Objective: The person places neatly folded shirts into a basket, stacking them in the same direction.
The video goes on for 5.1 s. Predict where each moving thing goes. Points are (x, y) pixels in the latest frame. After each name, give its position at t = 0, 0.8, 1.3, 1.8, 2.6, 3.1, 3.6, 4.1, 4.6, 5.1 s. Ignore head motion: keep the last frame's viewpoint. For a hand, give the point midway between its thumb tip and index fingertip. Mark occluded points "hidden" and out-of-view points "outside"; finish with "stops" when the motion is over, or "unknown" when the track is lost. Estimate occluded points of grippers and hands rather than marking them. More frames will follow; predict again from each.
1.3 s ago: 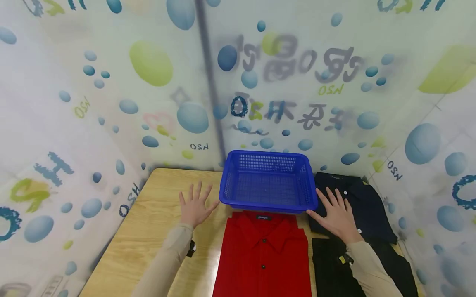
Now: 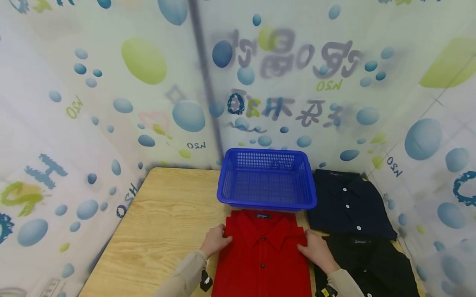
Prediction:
folded red shirt: (263, 259) (263, 260) (263, 259) (264, 260) (265, 267) (266, 258) (268, 236) (269, 208) (271, 181) (271, 165)
left hand: (225, 236) (228, 244) (230, 239) (232, 240) (230, 242) (230, 233) (232, 213) (231, 186) (232, 162) (233, 146)
right hand: (298, 240) (291, 256) (288, 248) (288, 244) (292, 251) (297, 246) (300, 223) (301, 197) (302, 173) (302, 153)

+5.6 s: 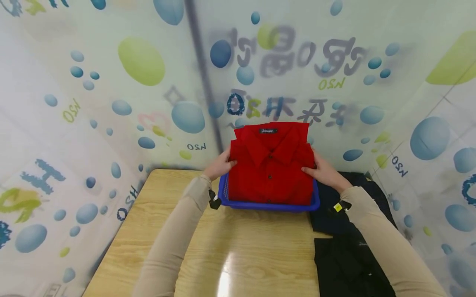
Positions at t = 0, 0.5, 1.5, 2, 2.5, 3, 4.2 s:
folded red shirt: (271, 167) (269, 175) (268, 175) (267, 179) stops
left hand: (233, 150) (234, 160) (235, 154) (234, 154) (231, 159) (231, 173) (265, 213)
right hand: (299, 155) (294, 165) (294, 161) (293, 163) (299, 167) (311, 176) (355, 213)

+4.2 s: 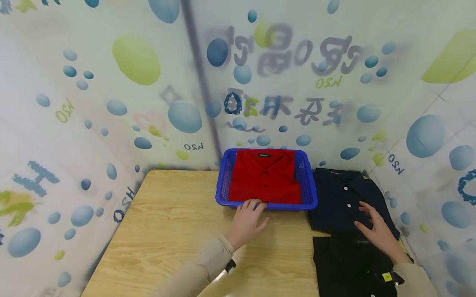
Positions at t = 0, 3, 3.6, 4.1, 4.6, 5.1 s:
folded black shirt: (364, 275) (361, 276) (360, 272) (349, 253) (325, 227) (299, 209)
left hand: (263, 213) (317, 261) (317, 248) (305, 229) (281, 205) (259, 189)

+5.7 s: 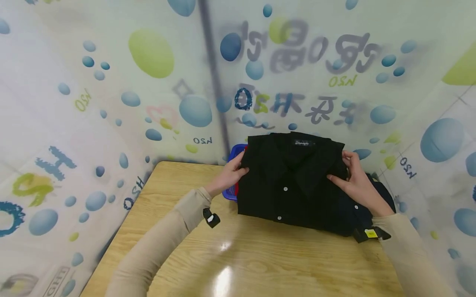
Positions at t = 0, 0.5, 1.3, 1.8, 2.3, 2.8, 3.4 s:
folded black shirt: (289, 181) (282, 161) (276, 161) (274, 169) (274, 168) (272, 172) (272, 172)
left hand: (247, 158) (240, 140) (236, 141) (237, 152) (239, 150) (235, 147) (247, 153)
right hand: (331, 166) (321, 144) (309, 142) (306, 152) (306, 150) (308, 156) (319, 167)

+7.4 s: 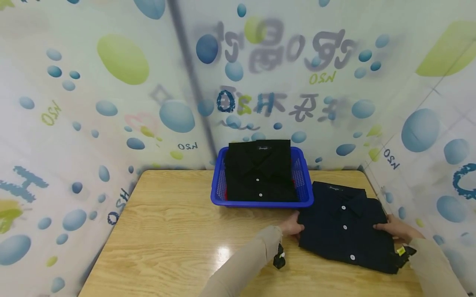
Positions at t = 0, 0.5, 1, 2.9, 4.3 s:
folded navy shirt: (346, 228) (345, 230) (345, 234) (355, 221) (271, 162)
left hand: (298, 220) (300, 216) (304, 217) (327, 203) (234, 153)

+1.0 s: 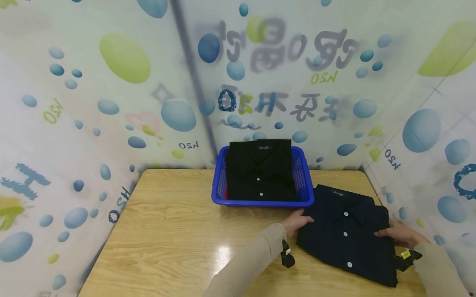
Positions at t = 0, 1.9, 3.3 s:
folded navy shirt: (346, 233) (355, 221) (272, 161)
left hand: (305, 216) (328, 203) (235, 152)

